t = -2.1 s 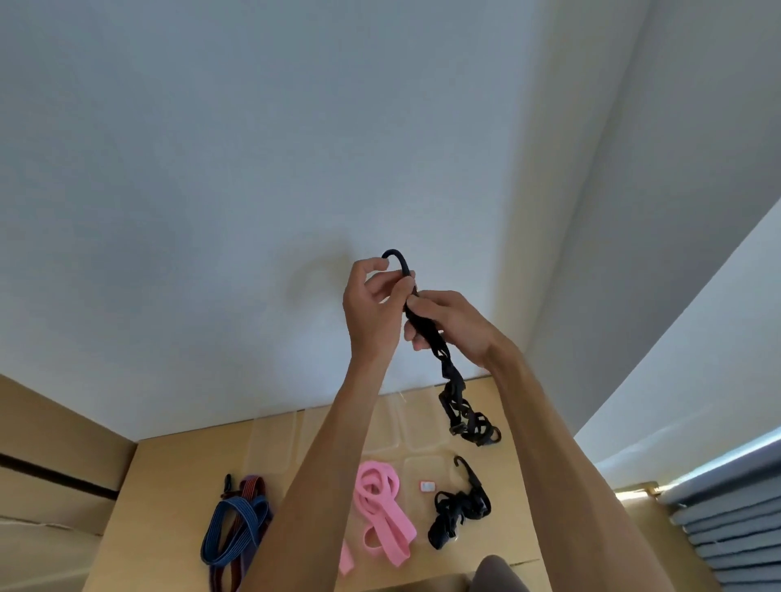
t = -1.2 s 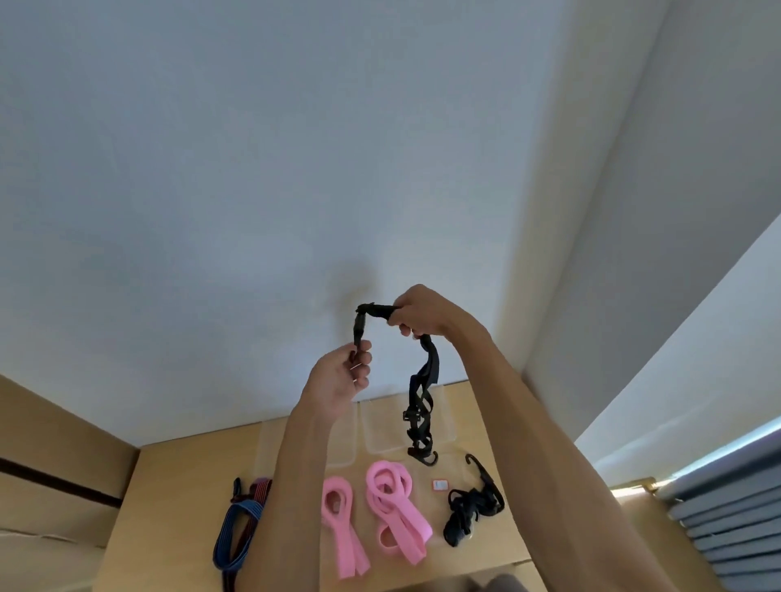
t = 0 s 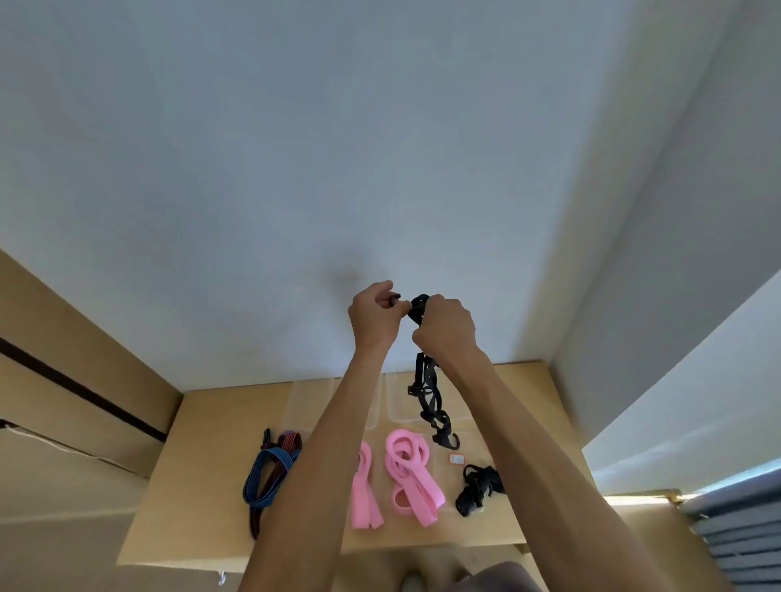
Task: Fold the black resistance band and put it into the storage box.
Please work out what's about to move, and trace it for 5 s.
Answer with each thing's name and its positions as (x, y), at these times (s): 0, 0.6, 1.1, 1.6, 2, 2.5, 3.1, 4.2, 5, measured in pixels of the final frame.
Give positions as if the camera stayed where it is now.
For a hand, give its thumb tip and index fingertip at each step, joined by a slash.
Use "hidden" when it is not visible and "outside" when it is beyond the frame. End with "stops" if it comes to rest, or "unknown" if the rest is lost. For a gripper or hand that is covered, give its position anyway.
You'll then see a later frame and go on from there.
black elastic band with hooks: (425, 364) (463, 326) (420, 279) (389, 276) (404, 311) (400, 293) (410, 316) (384, 280) (397, 293)
left hand: (406, 308)/(394, 287) (425, 314)/(432, 296) (388, 277)/(385, 264) (352, 277)/(359, 266) (375, 299)/(385, 291) (364, 279)/(374, 291) (385, 331)/(391, 323) (377, 287)/(368, 254) (386, 288)/(393, 274)
right hand: (432, 330)/(431, 322) (461, 299)/(447, 293) (422, 313)/(404, 291) (410, 299)/(400, 293) (419, 320)/(407, 321) (397, 315)/(391, 321) (411, 323)/(402, 314) (393, 276)/(389, 267) (391, 273)/(381, 263)

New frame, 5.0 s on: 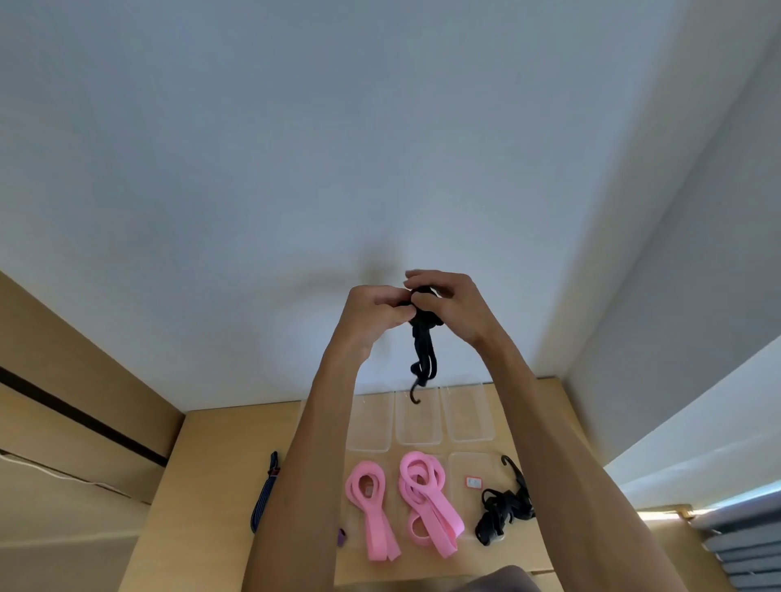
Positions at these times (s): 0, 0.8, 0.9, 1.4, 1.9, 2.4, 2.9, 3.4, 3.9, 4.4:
black elastic band with hooks: (423, 317) (419, 275) (417, 276) (411, 309) (412, 310) (440, 333) (437, 316) (400, 316) (409, 335) (430, 346)
left hand: (412, 312)/(419, 297) (386, 274)/(405, 296) (391, 280)/(403, 294) (392, 314)/(386, 297) (388, 312)/(395, 308) (414, 324)/(425, 319) (412, 314)/(415, 312) (376, 323)/(379, 325) (384, 323)/(392, 323) (413, 331)/(420, 329)
right hand: (418, 296)/(407, 286) (417, 286)/(407, 287) (415, 289)/(407, 288) (419, 350)/(424, 342) (437, 333)/(429, 314) (434, 304)/(427, 299) (446, 318)/(431, 324) (414, 356)/(414, 362) (424, 319)/(425, 329) (441, 319)/(432, 342)

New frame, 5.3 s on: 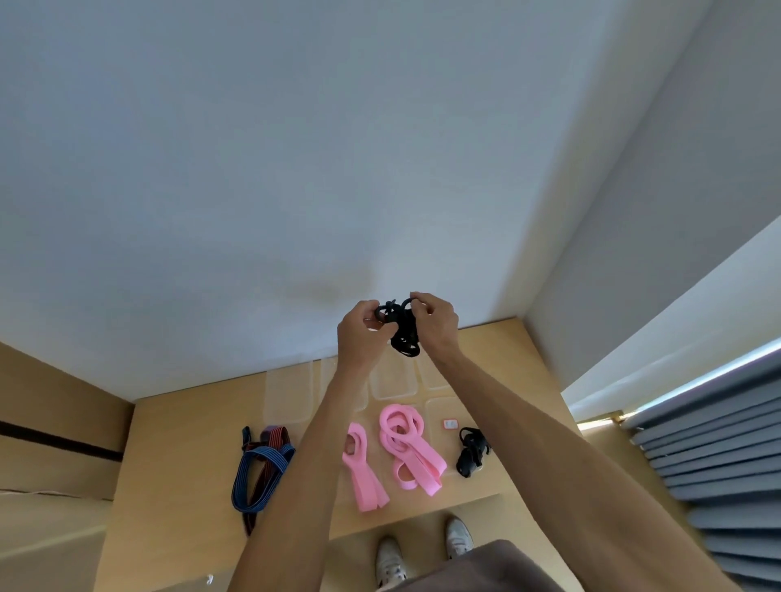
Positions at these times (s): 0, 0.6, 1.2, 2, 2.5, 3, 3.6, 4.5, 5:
black elastic band with hooks: (402, 327) (435, 359) (433, 349) stops
black elastic band with hooks: (472, 449) (472, 449) (472, 449) (472, 449) (472, 449) (472, 449) (477, 446) (449, 353) (412, 354)
left hand: (392, 327)/(385, 312) (429, 363)/(427, 350) (429, 352)/(428, 338) (426, 361)/(427, 355) (436, 356)/(434, 347) (433, 347)/(434, 338) (475, 439)/(471, 426) (457, 335)/(451, 337) (392, 274)/(394, 267)
right hand: (418, 304)/(409, 296) (451, 350)/(443, 337) (442, 346)/(442, 337) (449, 335)/(446, 331) (452, 338)/(445, 335) (472, 341)/(469, 327) (479, 410)/(481, 411) (440, 307)/(438, 302) (394, 382)/(399, 369)

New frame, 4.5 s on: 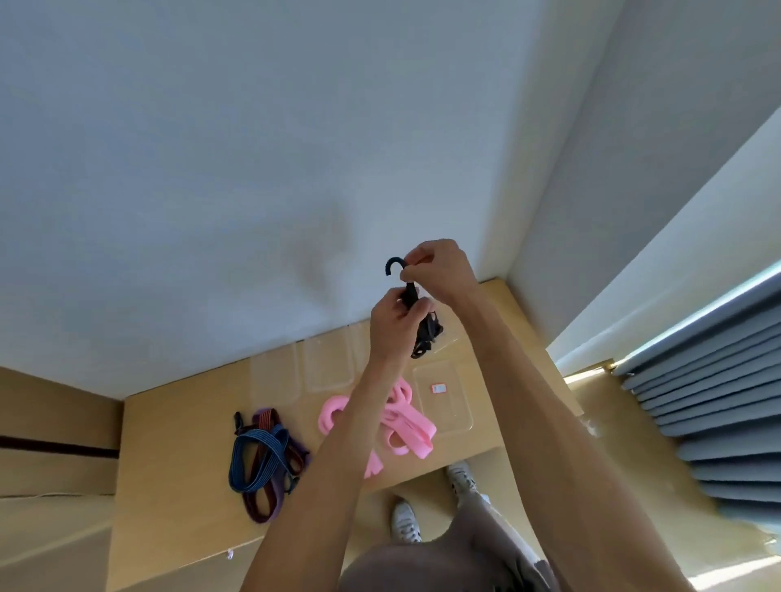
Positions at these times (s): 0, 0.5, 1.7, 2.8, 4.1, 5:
black elastic band with hooks: (420, 320) (377, 321) (384, 310) (352, 306) (356, 297) (367, 316)
left hand: (427, 301)/(422, 303) (344, 244)/(345, 237) (390, 295)/(397, 279) (307, 291)/(306, 294) (329, 340)/(331, 348) (361, 274)/(375, 264)
right hand: (406, 274)/(404, 269) (363, 354)/(368, 341) (395, 261)/(392, 300) (396, 283)/(397, 294) (379, 238)/(371, 215) (373, 232)/(379, 201)

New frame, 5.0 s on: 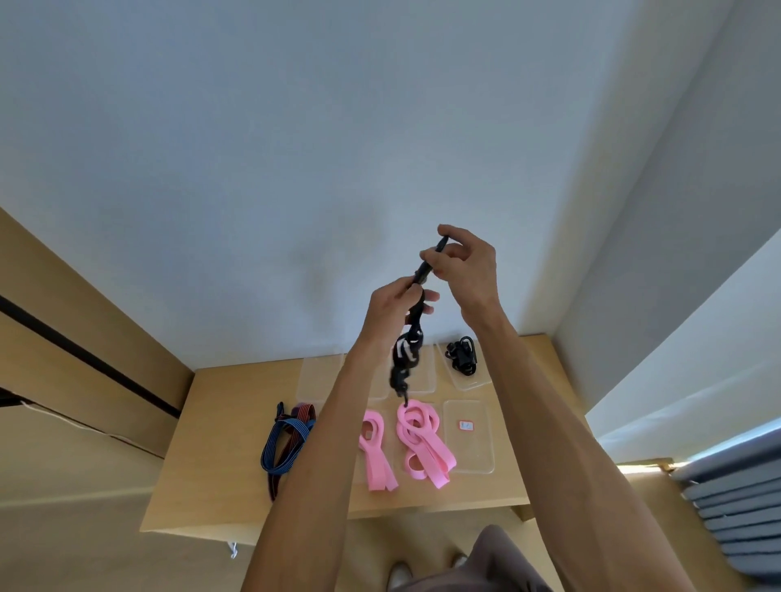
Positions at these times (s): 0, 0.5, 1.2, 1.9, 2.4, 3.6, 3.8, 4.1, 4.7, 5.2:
black elastic band with hooks: (412, 323) (426, 309) (402, 318) (393, 316) (411, 298) (393, 283) (386, 299) (410, 308) (375, 274) (392, 310)
left hand: (414, 288)/(427, 282) (404, 255)/(397, 255) (391, 258)/(380, 261) (351, 266)/(353, 262) (390, 312)/(410, 311) (371, 283)/(368, 277) (365, 295)/(364, 282) (390, 313)/(404, 300) (361, 280)/(361, 274) (377, 316)/(385, 305)
right hand: (430, 254)/(440, 233) (406, 282)/(403, 289) (400, 365)/(399, 349) (394, 336)/(396, 324) (424, 282)/(412, 279) (390, 325)/(399, 308) (410, 331)/(405, 315) (407, 288)/(404, 275) (392, 320)/(386, 302) (400, 297)/(395, 304)

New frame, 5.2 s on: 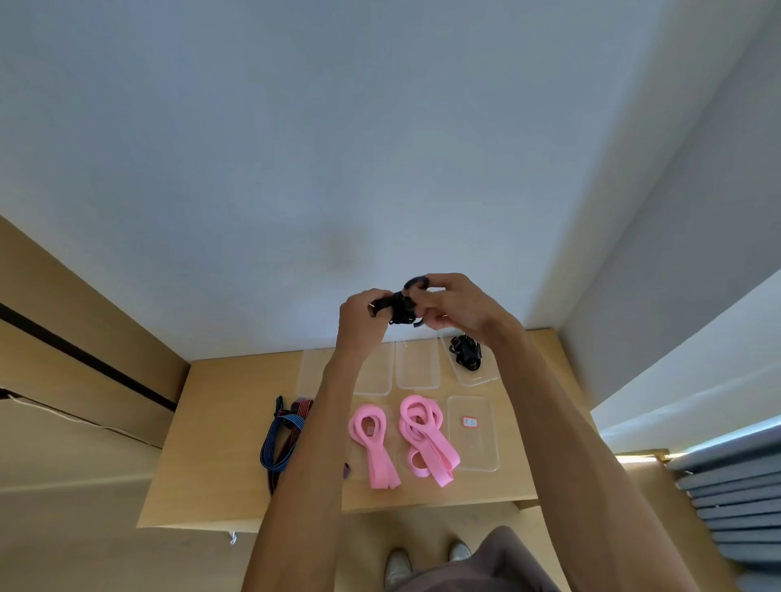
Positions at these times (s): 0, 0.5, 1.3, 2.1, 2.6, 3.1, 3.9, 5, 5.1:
black elastic band with hooks: (402, 306) (422, 297) (429, 278) (424, 280) (450, 308) (460, 367) (471, 357) stops
left hand: (384, 311)/(393, 300) (409, 302)/(417, 288) (421, 285)/(425, 270) (409, 295)/(409, 286) (435, 320)/(441, 307) (449, 369)/(446, 364) (462, 365)/(459, 362) (459, 373)/(461, 376) (459, 375)/(461, 376)
right hand: (412, 294)/(406, 301) (440, 264)/(434, 275) (451, 272)/(445, 277) (435, 297)/(442, 285) (475, 293)/(473, 300) (477, 351)/(475, 356) (481, 348)/(484, 352) (487, 363)/(482, 365) (486, 362)/(482, 364)

